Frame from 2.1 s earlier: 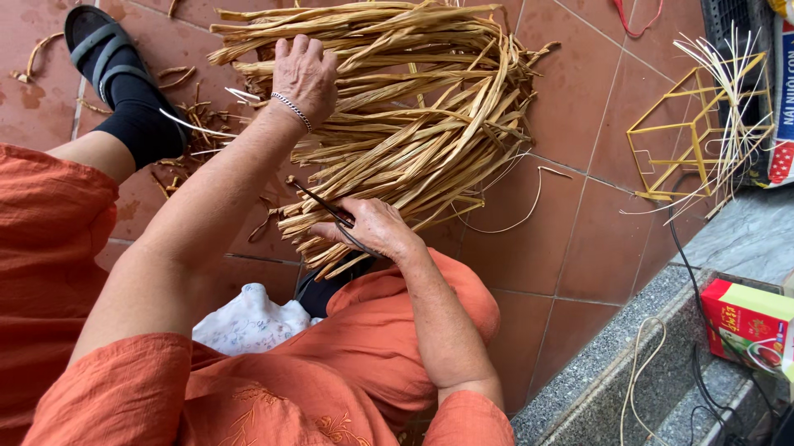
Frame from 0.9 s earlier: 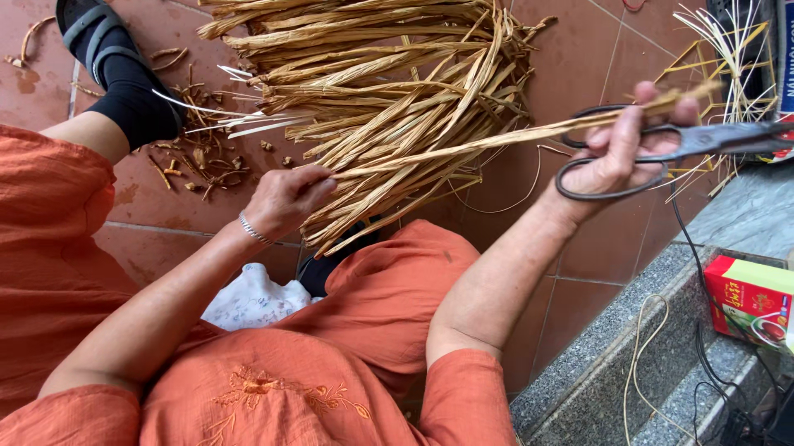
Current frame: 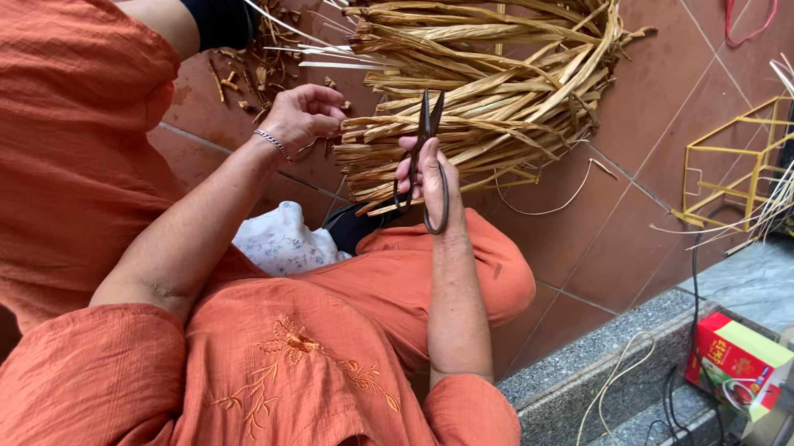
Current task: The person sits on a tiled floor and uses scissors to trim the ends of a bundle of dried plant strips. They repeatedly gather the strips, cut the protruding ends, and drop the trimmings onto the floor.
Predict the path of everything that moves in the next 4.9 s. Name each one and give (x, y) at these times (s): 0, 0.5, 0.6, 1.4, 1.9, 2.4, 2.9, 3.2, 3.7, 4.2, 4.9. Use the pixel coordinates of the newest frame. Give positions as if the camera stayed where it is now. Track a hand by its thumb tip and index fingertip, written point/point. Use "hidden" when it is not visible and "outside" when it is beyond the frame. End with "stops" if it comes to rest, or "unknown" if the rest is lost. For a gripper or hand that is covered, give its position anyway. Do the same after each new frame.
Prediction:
black metal scissors: (424, 155) (388, 166) (387, 161) (378, 131) (374, 143) (379, 144) (381, 143) (378, 140) (383, 149) (384, 144) (384, 142)
bundle of dried plant strips: (484, 93) (484, 93) (484, 93) (481, 67) (480, 65) (482, 69) (483, 70) (483, 72) (483, 74) stops
left hand: (337, 124)/(341, 99) (353, 85)/(356, 86) (360, 81)/(361, 87) (362, 74)/(360, 83) (366, 90)/(362, 89) (366, 94)/(366, 96) (367, 97)/(366, 98) (365, 100)/(363, 106) (333, 90)/(333, 87) (369, 90)/(364, 95) (372, 100)/(369, 106)
right hand: (436, 141)/(404, 143) (397, 142)/(366, 160) (397, 139)/(365, 156) (378, 115)/(361, 139) (384, 122)/(357, 144) (370, 127)/(365, 152) (372, 126)/(364, 148) (373, 125)/(366, 145) (379, 133)/(360, 152) (387, 122)/(362, 148) (383, 125)/(366, 145)

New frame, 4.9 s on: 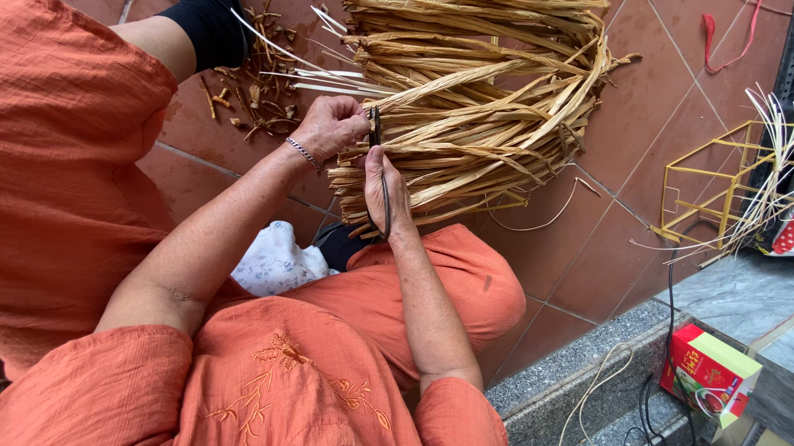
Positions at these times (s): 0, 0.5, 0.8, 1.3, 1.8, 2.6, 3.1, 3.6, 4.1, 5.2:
black metal scissors: (377, 164) (375, 163) (368, 175) (396, 162) (392, 173) (382, 155) (382, 157) (420, 163) (424, 167) (401, 176)
left hand: (366, 121)/(363, 126) (362, 127)/(360, 131) (330, 144)/(326, 136) (362, 74)/(359, 59) (366, 82)/(370, 74) (374, 116)/(369, 115) (374, 117)/(369, 115) (303, 114)/(299, 115) (368, 84)/(367, 81) (382, 87)/(377, 90)
right hand: (377, 149)/(359, 164) (381, 146)/(353, 170) (375, 154)/(352, 180) (416, 131)/(372, 156) (406, 151)/(370, 169) (389, 137)/(369, 169) (386, 138)/(366, 160) (445, 140)/(398, 155) (449, 143)/(403, 158) (417, 150)/(381, 172)

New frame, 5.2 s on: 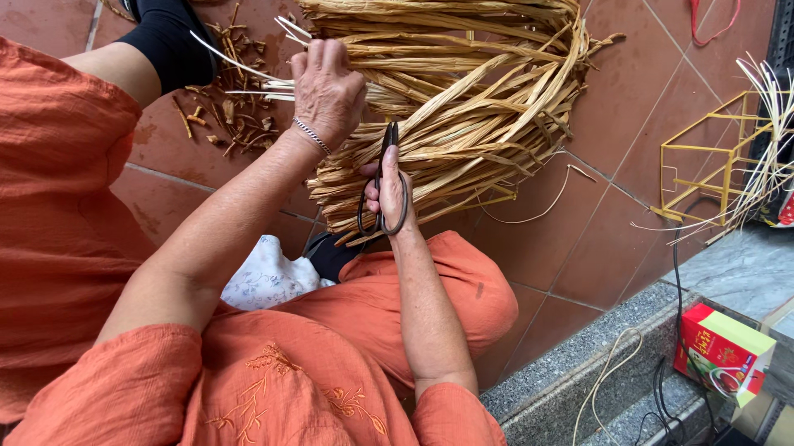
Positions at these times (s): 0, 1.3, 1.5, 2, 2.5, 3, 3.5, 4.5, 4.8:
black metal scissors: (385, 176) (354, 185) (355, 182) (354, 177) (363, 139) (359, 130) (376, 148) (359, 150) (360, 151)
bundle of dried plant strips: (449, 99) (454, 103) (453, 102) (451, 101) (450, 75) (436, 38) (448, 70) (446, 93) (446, 92)
left hand: (358, 88)/(352, 92) (337, 125)/(333, 129) (340, 133)/(336, 137) (346, 130)/(343, 135) (359, 92)/(357, 93) (346, 86)/(349, 76) (284, 72)/(278, 67) (348, 97)/(344, 105) (347, 99)/(342, 105)
right hand: (397, 149)/(364, 174) (357, 165)/(335, 183) (353, 160)/(335, 176) (350, 160)/(338, 183) (363, 112)/(342, 148) (357, 92)/(338, 132) (390, 106)/(349, 135) (362, 128)/(345, 159) (360, 130)/(346, 155)

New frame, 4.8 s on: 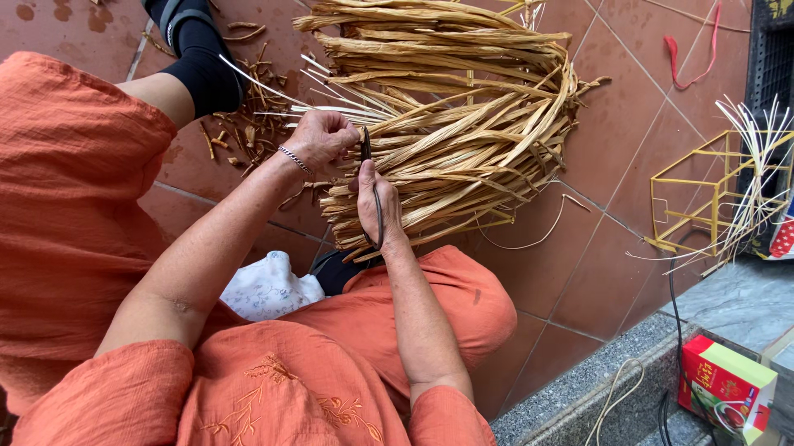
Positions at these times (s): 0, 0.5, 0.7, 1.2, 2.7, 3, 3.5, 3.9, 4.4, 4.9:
black metal scissors: (368, 181) (367, 178) (374, 182) (384, 192) (377, 201) (359, 202) (358, 190) (368, 175) (365, 154) (364, 161)
bundle of dried plant strips: (449, 129) (449, 122) (449, 126) (449, 127) (454, 138) (460, 142) (456, 128) (430, 118) (387, 101) (405, 142)
left hand: (358, 134)/(352, 139) (353, 144)/(349, 149) (312, 151)/(303, 142) (376, 98)/(393, 92) (345, 135)/(345, 129) (346, 143)/(349, 136) (350, 146)/(344, 140) (364, 121)/(358, 119) (362, 103)/(351, 104) (303, 77)/(300, 69)
right hand: (369, 162)/(355, 184) (367, 156)/(350, 181) (387, 159)/(355, 184) (401, 164)/(362, 190) (391, 174)/(356, 196) (367, 179)/(339, 198) (366, 165)/(337, 187) (371, 138)/(347, 169) (372, 114)/(346, 146) (371, 110)/(341, 147)

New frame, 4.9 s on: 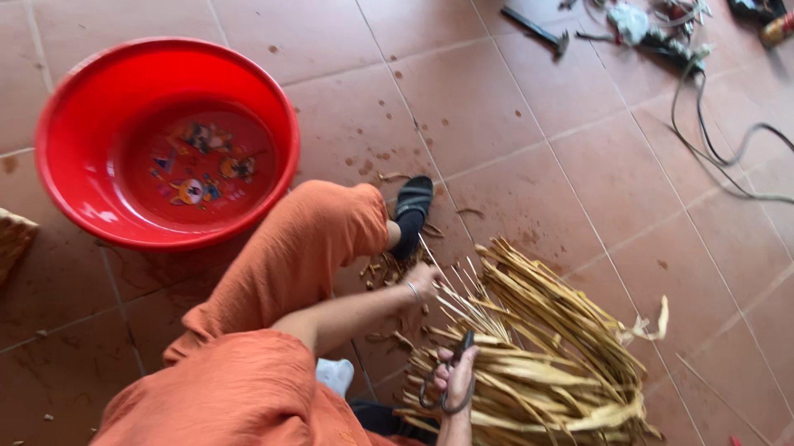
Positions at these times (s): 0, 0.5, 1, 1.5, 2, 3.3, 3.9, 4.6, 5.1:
black metal scissors: (452, 369) (444, 409) (424, 404) (426, 386) (436, 387) (436, 365) stops
bundle of dried plant strips: (546, 359) (546, 359) (546, 359) (548, 391) (542, 392) (533, 392) stops
left hand: (448, 289)/(450, 284) (424, 287)/(421, 283) (432, 347)/(429, 346) (434, 350)/(428, 351) (405, 312)/(403, 308) (443, 331)/(440, 330) (442, 330)/(439, 331) stops
right hand: (480, 339)/(441, 346) (469, 388)/(434, 385) (437, 381)/(410, 390) (436, 366)/(412, 377) (451, 372)/(417, 375) (449, 348)/(429, 348) (452, 350)/(426, 347) (451, 351)/(434, 345) (444, 350)/(421, 360)

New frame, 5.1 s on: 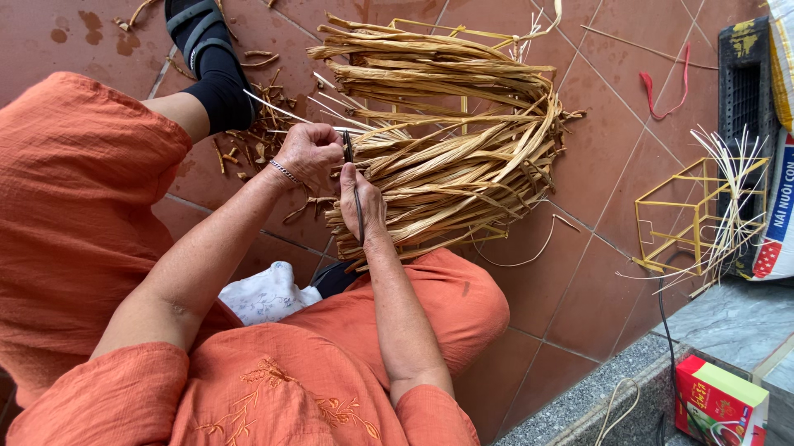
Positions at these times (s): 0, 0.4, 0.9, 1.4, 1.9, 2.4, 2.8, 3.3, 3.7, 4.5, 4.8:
black metal scissors: (351, 183) (362, 180) (374, 174) (366, 178) (366, 178) (363, 179) (361, 178) (366, 178) (373, 180) (364, 176) (360, 179)
left hand: (339, 151)/(338, 152) (332, 174)/(329, 173) (331, 114)/(328, 112) (350, 114)/(349, 114) (358, 105)/(356, 103) (361, 136)/(355, 142) (360, 138)/(357, 141) (314, 159)/(320, 153) (347, 100)/(333, 85) (355, 131)/(351, 134) (355, 134)/(350, 138)
right hand: (347, 163)/(340, 184) (357, 155)/(341, 178) (383, 159)/(361, 160) (377, 163)/(353, 173) (375, 163)/(352, 173) (365, 160)/(349, 182) (361, 162)/(346, 181) (374, 161)/(350, 170) (379, 164)/(353, 171) (367, 160)/(345, 168) (361, 165)/(348, 168)

